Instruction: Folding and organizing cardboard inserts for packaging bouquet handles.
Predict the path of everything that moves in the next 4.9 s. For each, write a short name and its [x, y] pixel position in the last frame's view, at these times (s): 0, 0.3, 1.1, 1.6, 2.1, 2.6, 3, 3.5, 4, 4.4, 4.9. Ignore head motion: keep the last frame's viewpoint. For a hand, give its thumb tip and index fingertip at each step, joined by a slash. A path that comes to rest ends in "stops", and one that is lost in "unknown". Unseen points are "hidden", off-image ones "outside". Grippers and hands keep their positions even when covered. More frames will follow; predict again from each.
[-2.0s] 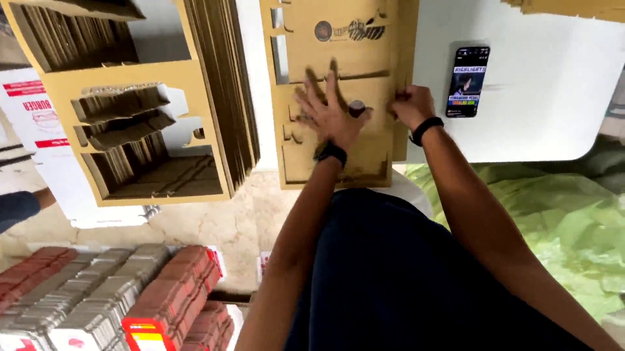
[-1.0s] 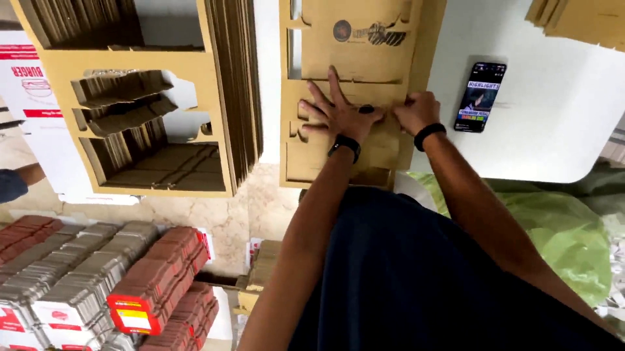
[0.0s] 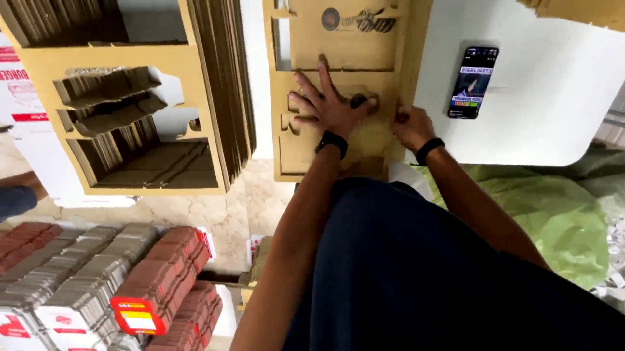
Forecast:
brown cardboard offcut frame bundle: [337, 78] [336, 76] [338, 74] [337, 70] [337, 74] [339, 73] [340, 70] [339, 69] [340, 67] [340, 67] [339, 62]
left hand: [375, 102]/[319, 63] [382, 117]/[332, 70] [382, 120]/[330, 69] [381, 119]/[327, 69] [375, 120]/[324, 68] [373, 121]/[326, 68] [372, 124]/[330, 67] [376, 122]/[334, 66] [373, 155]/[362, 94] [381, 150]/[361, 93] [380, 145]/[359, 90]
right hand: [388, 123]/[390, 116] [387, 122]/[392, 113] [382, 133]/[388, 130] [375, 134]/[392, 138] [381, 136]/[384, 138] [375, 135]/[388, 136] [372, 136]/[384, 137] [372, 137]/[383, 135] [385, 138]/[390, 152] [387, 136]/[385, 148] [380, 127]/[386, 137]

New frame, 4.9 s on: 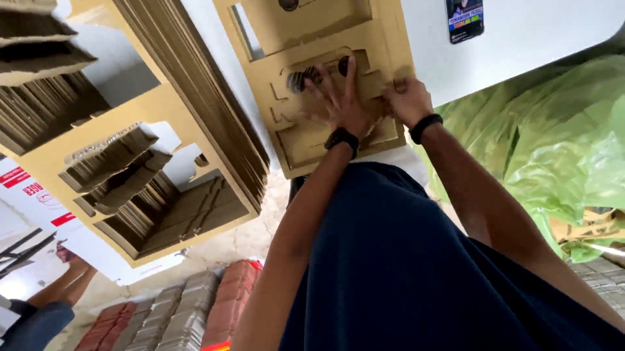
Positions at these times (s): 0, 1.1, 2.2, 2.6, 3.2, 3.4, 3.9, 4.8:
left hand: [394, 106]/[350, 59] [372, 76]/[308, 49] [356, 87]/[306, 48] [362, 87]/[310, 46] [364, 77]/[303, 52] [377, 74]/[309, 54] [369, 73]/[300, 56] [374, 76]/[311, 53]
right hand: [386, 89]/[396, 96] [377, 90]/[384, 93] [382, 88]/[380, 83] [379, 88]/[381, 82] [378, 86]/[385, 84] [372, 90]/[390, 87] [372, 95]/[383, 104] [374, 88]/[382, 100]

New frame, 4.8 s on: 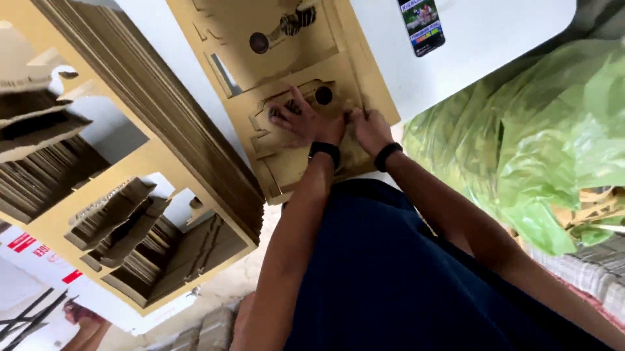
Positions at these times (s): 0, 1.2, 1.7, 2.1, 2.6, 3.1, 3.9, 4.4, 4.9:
left hand: [349, 99]/[286, 88] [333, 98]/[288, 86] [334, 98]/[288, 84] [333, 98]/[283, 88] [333, 99]/[281, 92] [334, 98]/[282, 91] [267, 118]/[235, 90] [262, 110]/[243, 96] [271, 122]/[250, 102]
right hand: [351, 110]/[361, 118] [346, 103]/[357, 103] [338, 95]/[350, 99] [348, 85]/[352, 96] [347, 86]/[348, 97] [349, 84]/[360, 94] [347, 71]/[347, 84] [358, 78]/[360, 74] [319, 141]/[307, 125]

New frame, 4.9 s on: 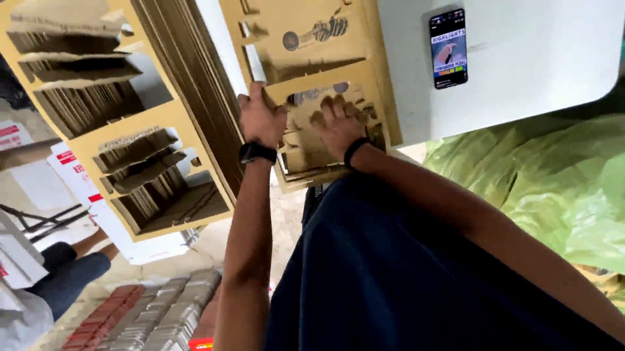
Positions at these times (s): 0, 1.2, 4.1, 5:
brown cardboard offcut frame bundle: [317, 80] [397, 113] [399, 257] [386, 191]
left hand: [280, 109]/[265, 87] [364, 153]/[366, 119] [351, 268]/[383, 299] [280, 208]/[318, 188]
right hand: [321, 138]/[314, 121] [426, 121]/[437, 76] unknown

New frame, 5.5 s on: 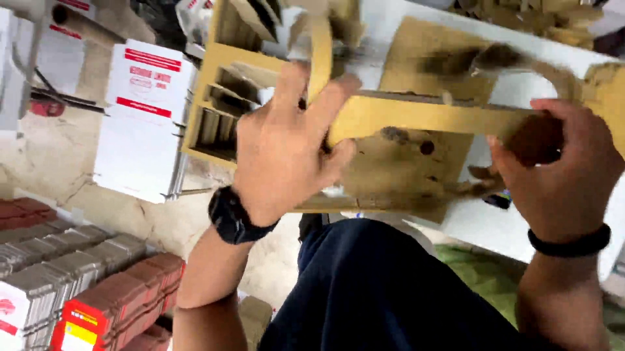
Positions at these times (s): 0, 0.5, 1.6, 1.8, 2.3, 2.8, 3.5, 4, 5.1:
brown cardboard offcut frame bundle: [425, 117] outside [265, 64] [275, 65] [277, 66] [274, 61] stops
left hand: [336, 133]/[346, 86] [141, 15]/outside [216, 66]/[220, 35] [226, 71]/[228, 50] [225, 71]/[226, 52] [234, 79]/outside [207, 132]/[193, 132] [205, 134]/[189, 129] [190, 131]/[184, 119]
right hand: [494, 139]/[534, 104] [344, 25]/outside [298, 86]/[315, 66] [306, 94]/[320, 71] [308, 93]/[322, 77] [288, 84]/[322, 47] [394, 168]/[396, 167] [382, 172]/[383, 170] [368, 180]/[370, 177]

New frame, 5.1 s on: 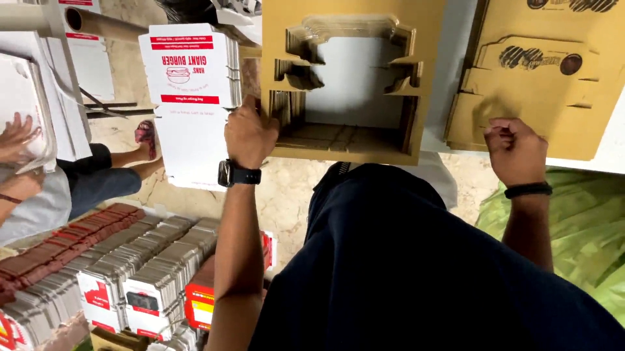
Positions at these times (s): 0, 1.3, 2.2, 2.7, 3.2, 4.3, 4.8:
printed brown cardboard insert stack: [529, 98] [529, 98] [529, 98] [529, 98] [529, 98] [527, 98] outside
left hand: [267, 123]/[259, 112] [265, 106]/[268, 110] [274, 62]/[283, 60] [279, 61]/[270, 60] [275, 59]/[262, 41] [493, 117]/[470, 115] [619, 100]/[599, 82]
right hand: [489, 130]/[491, 126] [468, 114]/[470, 107] [445, 86]/[449, 74] [457, 89]/[460, 81] [561, 124]/[562, 135] [566, 136]/[567, 125] outside

